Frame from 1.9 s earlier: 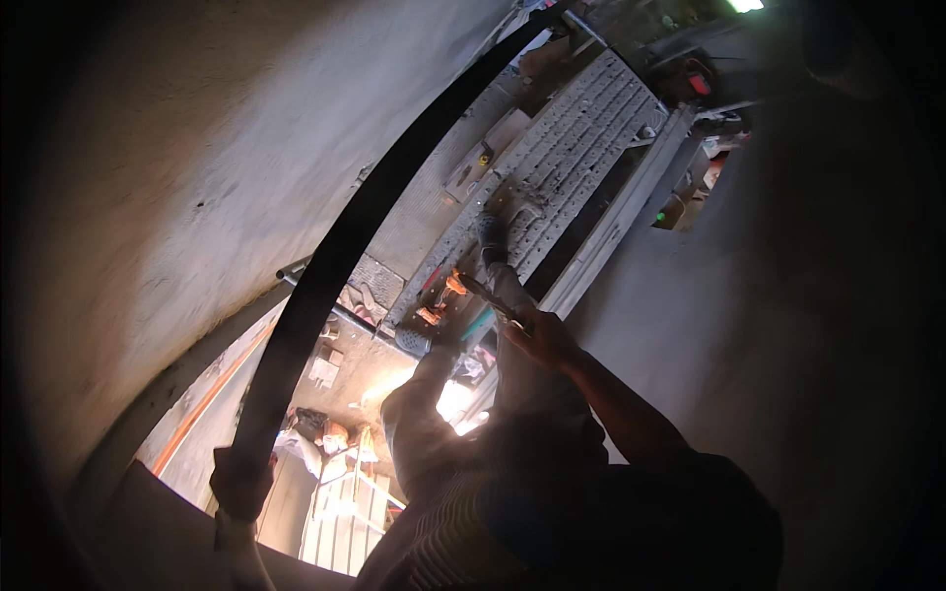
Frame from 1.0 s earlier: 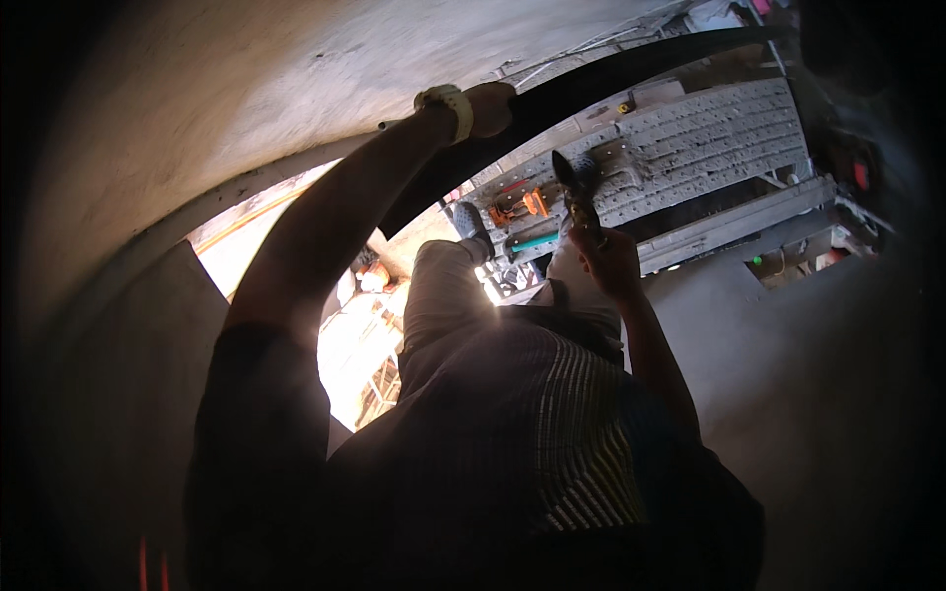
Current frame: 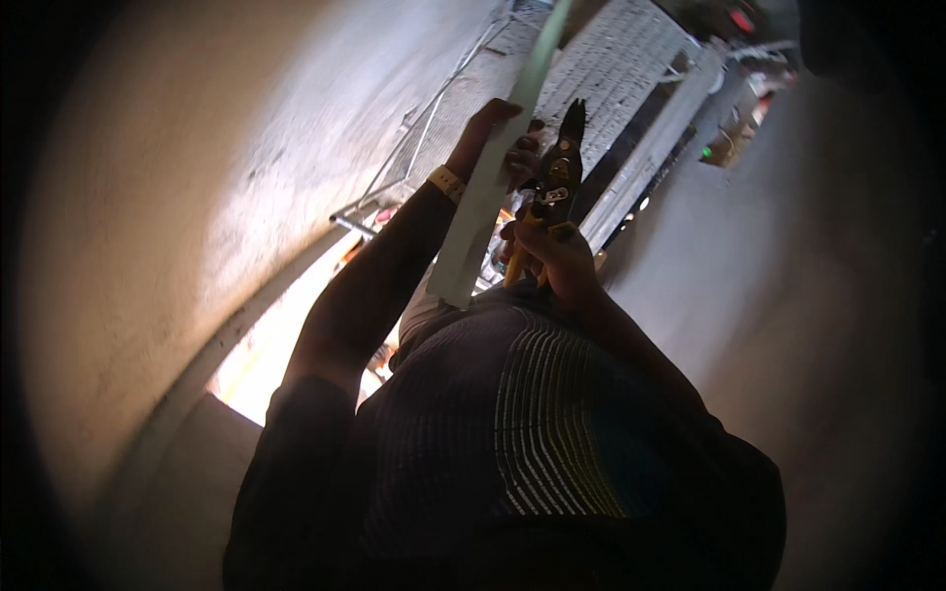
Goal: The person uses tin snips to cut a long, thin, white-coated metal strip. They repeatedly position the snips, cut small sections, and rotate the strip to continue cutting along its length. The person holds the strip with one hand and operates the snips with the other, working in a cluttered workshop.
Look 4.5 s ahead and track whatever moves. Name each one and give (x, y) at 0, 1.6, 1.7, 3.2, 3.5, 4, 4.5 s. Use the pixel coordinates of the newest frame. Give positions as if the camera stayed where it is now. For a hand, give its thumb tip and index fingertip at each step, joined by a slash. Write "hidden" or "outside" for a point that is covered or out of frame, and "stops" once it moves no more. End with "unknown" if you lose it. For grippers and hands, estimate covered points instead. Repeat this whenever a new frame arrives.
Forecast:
long white-coated metal strip: (514, 115) (837, 232) (834, 233) (799, 274) (792, 277) (773, 273) (763, 280)
yellow-handled tin snips: (556, 189) (793, 348) (788, 352) (699, 424) (696, 426) (679, 423) (666, 422)
left hand: (514, 104)/(539, 127) (800, 296)/(832, 305) (800, 309)/(830, 315) (766, 337)/(781, 351) (755, 343)/(775, 355) (734, 338)/(752, 352) (723, 345)/(738, 353)
right hand: (520, 227)/(514, 217) (748, 354)/(744, 335) (736, 357)/(734, 338) (679, 412)/(697, 417) (676, 412)/(692, 416) (661, 415)/(669, 418) (645, 416)/(653, 417)

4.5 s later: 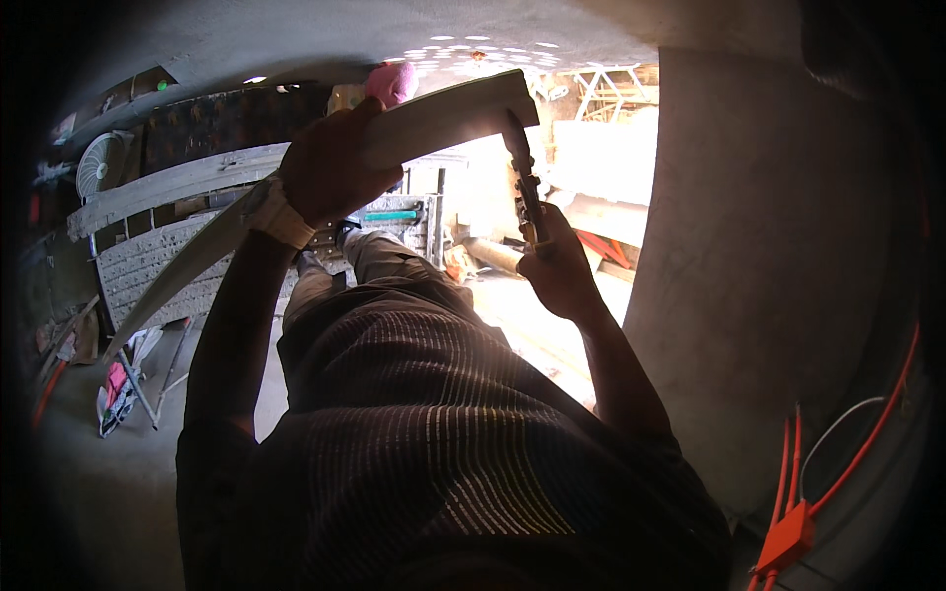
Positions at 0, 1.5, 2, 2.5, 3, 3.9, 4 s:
long white-coated metal strip: (263, 192) (293, 192) (299, 195) (274, 200) (234, 231) (228, 242) (227, 242)
yellow-handled tin snips: (528, 183) (533, 199) (536, 206) (546, 238) (547, 187) (535, 173) (535, 177)
left hand: (389, 165)/(384, 123) (404, 178)/(400, 142) (410, 184)/(402, 147) (382, 185)/(375, 145) (334, 213)/(322, 165) (335, 205)/(309, 165) (337, 204)/(309, 166)
right hand: (529, 260)/(525, 212) (535, 259)/(535, 239) (537, 263)/(538, 251) (546, 297)/(545, 252) (609, 212)/(572, 174) (607, 205)/(584, 200) (603, 214)/(582, 208)

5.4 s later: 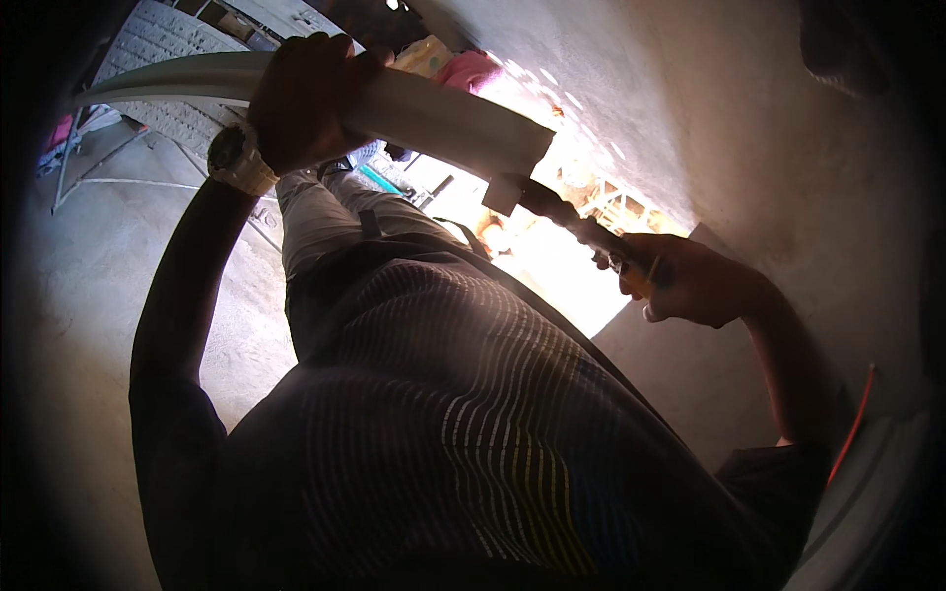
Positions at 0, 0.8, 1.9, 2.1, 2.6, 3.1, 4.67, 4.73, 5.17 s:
long white-coated metal strip: (239, 75) (227, 49) (250, 53) (252, 54) (255, 58) (258, 58) (189, 25) (191, 22) (165, 31)
yellow-handled tin snips: (591, 233) (598, 173) (587, 180) (585, 179) (583, 177) (577, 187) (363, 198) (366, 202) (455, 227)
left hand: (368, 117)/(386, 51) (382, 72)/(369, 17) (374, 87)/(392, 26) (377, 89)/(397, 24) (368, 93)/(391, 33) (370, 96)/(393, 34) (314, 68)/outside (312, 66)/outside (310, 51)/outside
right hand: (651, 317)/(611, 276) (677, 261)/(626, 197) (652, 249)/(620, 224) (651, 244)/(618, 220) (648, 236)/(618, 216) (655, 246)/(620, 220) (358, 261)/(360, 191) (359, 262)/(364, 193) (413, 290)/(432, 234)

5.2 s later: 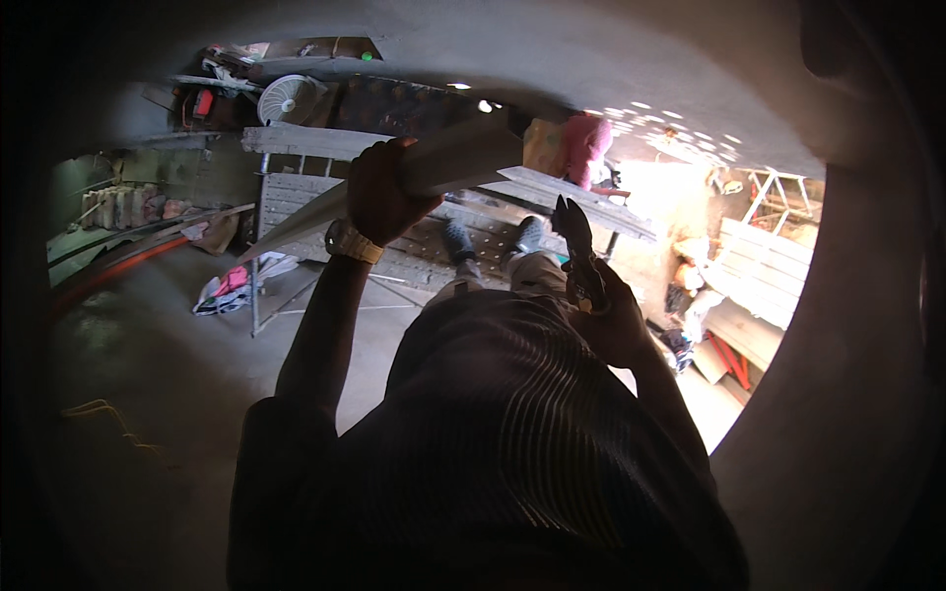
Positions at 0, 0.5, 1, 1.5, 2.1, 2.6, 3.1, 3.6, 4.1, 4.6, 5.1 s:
long white-coated metal strip: (334, 202) (352, 188) (362, 197) (373, 199) (375, 193) (379, 189) (392, 190) (402, 187) stops
yellow-handled tin snips: (582, 263) (657, 256) (726, 227) (724, 209) (713, 184) (699, 172) (688, 172) (691, 170) (698, 165) (688, 163) (681, 165)
left hand: (436, 189)/(418, 142) (471, 172)/(442, 118) (476, 198)/(464, 138) (480, 211)/(478, 155) (478, 203)/(478, 149) (482, 198)/(483, 151) (490, 204)/(492, 147) (493, 200)/(497, 143) stops
right hand: (569, 318)/(569, 274) (629, 332)/(630, 293) (751, 300)/(740, 268) (788, 265)/(762, 239) (791, 216)/(751, 200) (777, 207)/(735, 186) (773, 210)/(731, 175) (781, 207)/(731, 170) (780, 200)/(720, 152) (777, 188)/(717, 149) (766, 190)/(706, 156)

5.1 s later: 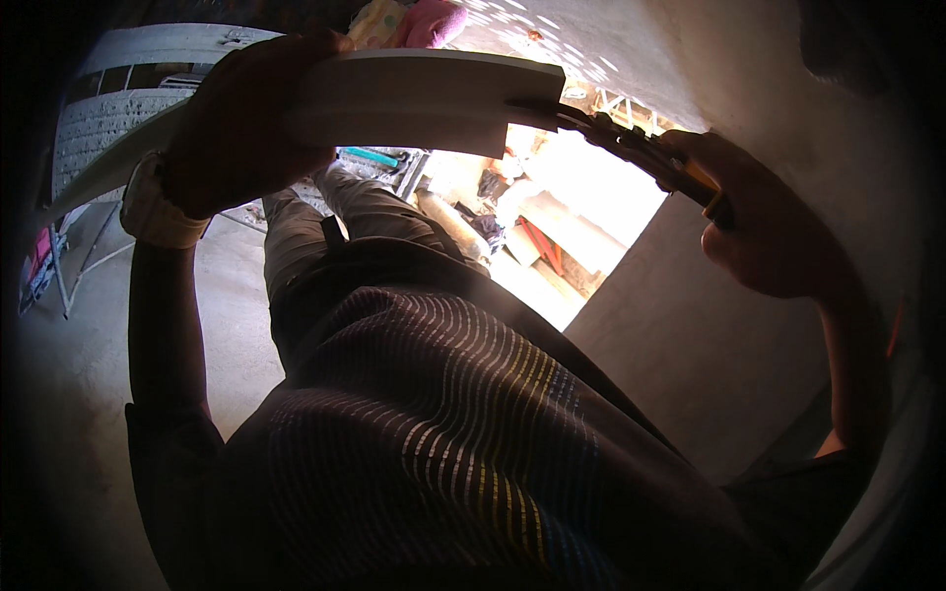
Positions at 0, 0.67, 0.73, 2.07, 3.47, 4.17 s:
long white-coated metal strip: (164, 131) (162, 127) (161, 124) (312, 104) (191, 132) (189, 133)
yellow-handled tin snips: (621, 140) (620, 138) (617, 136) (598, 140) (609, 161) (612, 163)
left hand: (306, 132)/(339, 50) (302, 132)/(344, 59) (299, 128)/(344, 57) (283, 126)/(326, 54) (337, 148)/(358, 64) (337, 147)/(352, 68)
right hand: (722, 228)/(665, 150) (725, 223)/(667, 143) (725, 223)/(669, 144) (695, 222)/(664, 174) (698, 214)/(656, 166) (687, 207)/(656, 162)

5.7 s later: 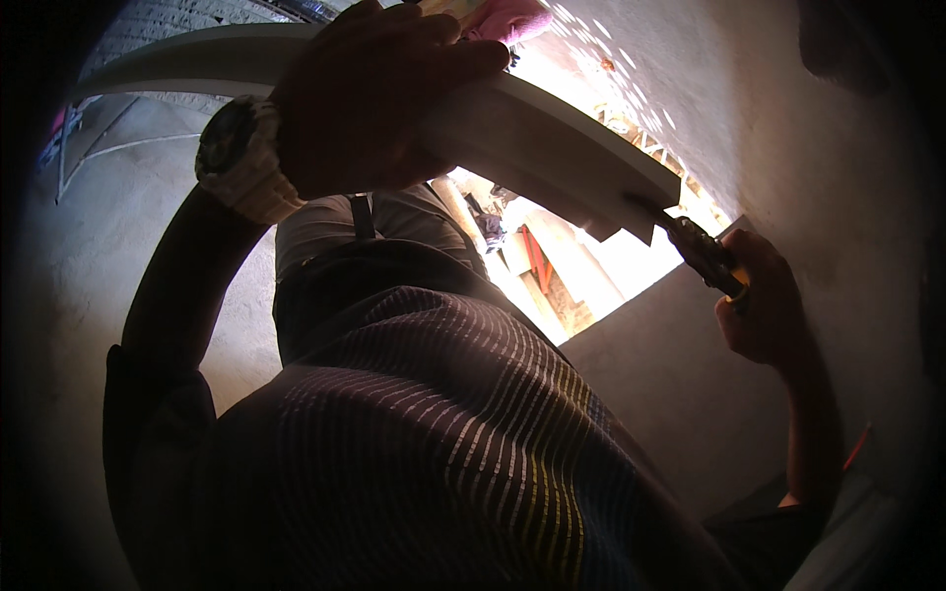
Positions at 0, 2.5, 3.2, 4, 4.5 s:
long white-coated metal strip: (260, 62) (221, 118) (317, 75) (313, 46) (143, 22)
yellow-handled tin snips: (695, 245) (586, 308) (652, 244) (672, 213) (560, 263)
left hand: (429, 144)/(485, 59) (417, 211)/(457, 109) (477, 165)/(493, 96) (480, 131)/(486, 56) unknown
right hand: (730, 294)/(732, 262) (603, 364)/(590, 309) (697, 300)/(704, 269) (718, 282)/(719, 242) (533, 360)/(527, 313)

